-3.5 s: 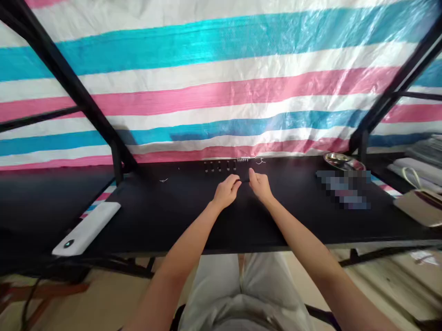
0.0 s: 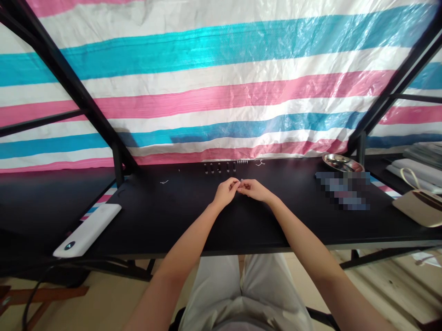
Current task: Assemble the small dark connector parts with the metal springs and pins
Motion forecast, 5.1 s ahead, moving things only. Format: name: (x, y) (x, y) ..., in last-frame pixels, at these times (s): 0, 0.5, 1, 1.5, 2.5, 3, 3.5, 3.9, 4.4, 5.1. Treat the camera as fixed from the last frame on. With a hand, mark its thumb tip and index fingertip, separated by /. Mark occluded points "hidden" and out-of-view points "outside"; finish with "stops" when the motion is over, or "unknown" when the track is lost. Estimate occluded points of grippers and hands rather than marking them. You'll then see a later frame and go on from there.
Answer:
small dark connector with clear tip: (241, 183) (239, 182) (253, 172) (258, 165) stops
left hand: (239, 184)/(239, 185) (237, 184)/(239, 181) (238, 187)/(240, 189) (238, 188)/(240, 190) (239, 189)/(240, 191) (239, 189)/(241, 191) (239, 188)/(240, 190) (238, 188)/(240, 190) (239, 188)/(241, 190) (237, 173)/(235, 163)
right hand: (238, 190)/(240, 192) (237, 188)/(242, 191) (251, 174)/(254, 177) (257, 168)/(258, 168) (261, 170)/(261, 169) (261, 169)/(261, 170) (262, 171)/(262, 170) (264, 174)/(266, 174) (265, 183)/(264, 182) (256, 185)/(255, 185)

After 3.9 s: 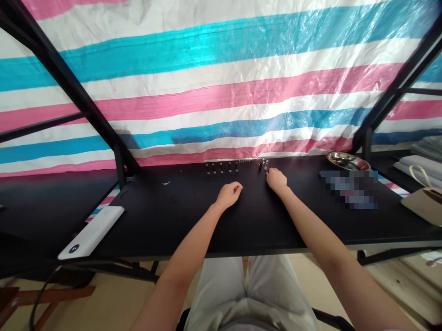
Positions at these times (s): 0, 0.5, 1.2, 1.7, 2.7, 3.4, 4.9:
small dark connector with clear tip: (237, 167) (237, 167) (237, 167) (238, 166) (246, 182) (241, 181) (246, 183)
left hand: (241, 188)/(243, 190) (242, 188)/(243, 190) (240, 173)/(237, 163) (238, 166)/(238, 164) (244, 183)/(243, 181) (240, 179)/(239, 182) (240, 183)/(240, 182)
right hand: (267, 174)/(268, 174) (268, 183)/(267, 181) (259, 185)/(258, 185) (259, 186)/(257, 185) (252, 180)/(252, 185) (248, 186)/(247, 185) (247, 186)/(249, 185)

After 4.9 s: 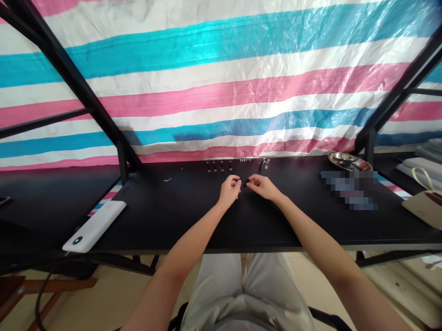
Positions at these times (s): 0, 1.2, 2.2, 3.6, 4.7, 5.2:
small dark connector with clear tip: (246, 182) (262, 166) stops
small dark connector with clear tip: (231, 166) (231, 166) (231, 166) (231, 166) (237, 169) (239, 176)
left hand: (240, 182)/(240, 180) (241, 184)/(242, 182) (240, 185)/(242, 183) (239, 184)/(240, 178) (236, 168)/(237, 167) (236, 176)/(235, 176)
right hand: (247, 185)/(249, 184) (262, 171)/(263, 171) (268, 172)/(267, 171) (268, 179)/(270, 183) (259, 178)/(259, 180) (249, 175)/(246, 180)

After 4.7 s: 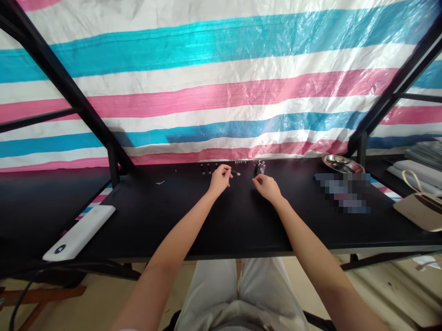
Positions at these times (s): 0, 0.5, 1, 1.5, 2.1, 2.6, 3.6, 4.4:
small dark connector with clear tip: (232, 172) (233, 179) (237, 180) (237, 181) (236, 183) (234, 184) (232, 183) (237, 183)
left hand: (230, 171)/(232, 170) (231, 179)/(229, 179) (233, 182)/(232, 181) (231, 182)/(231, 181) (229, 182)/(231, 189) (227, 180)/(230, 193) (226, 176)/(226, 189) (238, 184)/(237, 186)
right hand: (254, 180)/(254, 183) (243, 178)/(241, 183) (243, 180)/(243, 185) (243, 180)/(243, 185) (243, 182)/(243, 187) (242, 183)/(243, 188) (241, 186)/(240, 184) (243, 184)/(242, 183)

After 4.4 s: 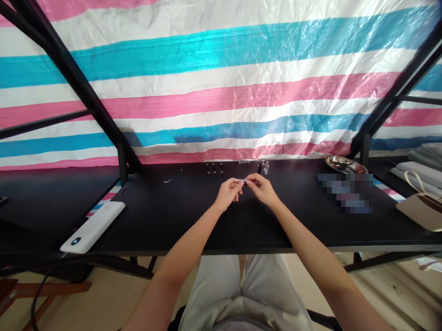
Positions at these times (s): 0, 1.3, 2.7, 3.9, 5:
small dark connector with clear tip: (242, 181) (244, 185) (261, 170) stops
left hand: (243, 182)/(242, 184) (244, 187)/(242, 188) (240, 190)/(242, 191) (240, 190)/(242, 191) (225, 175)/(221, 162)
right hand: (248, 182)/(246, 181) (245, 190)/(243, 193) (262, 175)/(262, 176) (265, 177)/(266, 177) (269, 172)/(272, 178)

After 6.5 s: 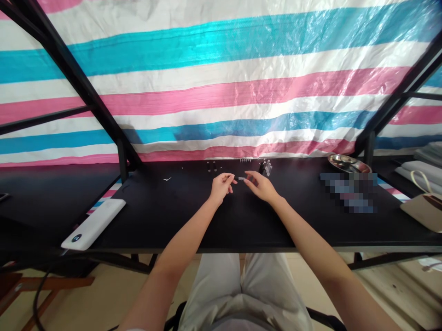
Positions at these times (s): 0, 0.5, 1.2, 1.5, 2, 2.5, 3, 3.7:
small dark connector with clear tip: (238, 178) (239, 180) (239, 179) (239, 181) (238, 182) (241, 185) (244, 184) (263, 172)
left hand: (234, 176)/(234, 177) (237, 178)/(237, 179) (240, 182)/(239, 183) (242, 183)/(239, 180) (236, 183)/(238, 177) (238, 183)/(240, 180) (238, 184)/(240, 181) (237, 185)/(241, 183)
right hand: (247, 181)/(245, 174) (244, 184)/(241, 180) (249, 180)/(247, 177) (244, 183)/(242, 181) (244, 185)/(241, 184) (241, 190)/(243, 192) (243, 189)/(246, 192) (263, 177)/(264, 179)

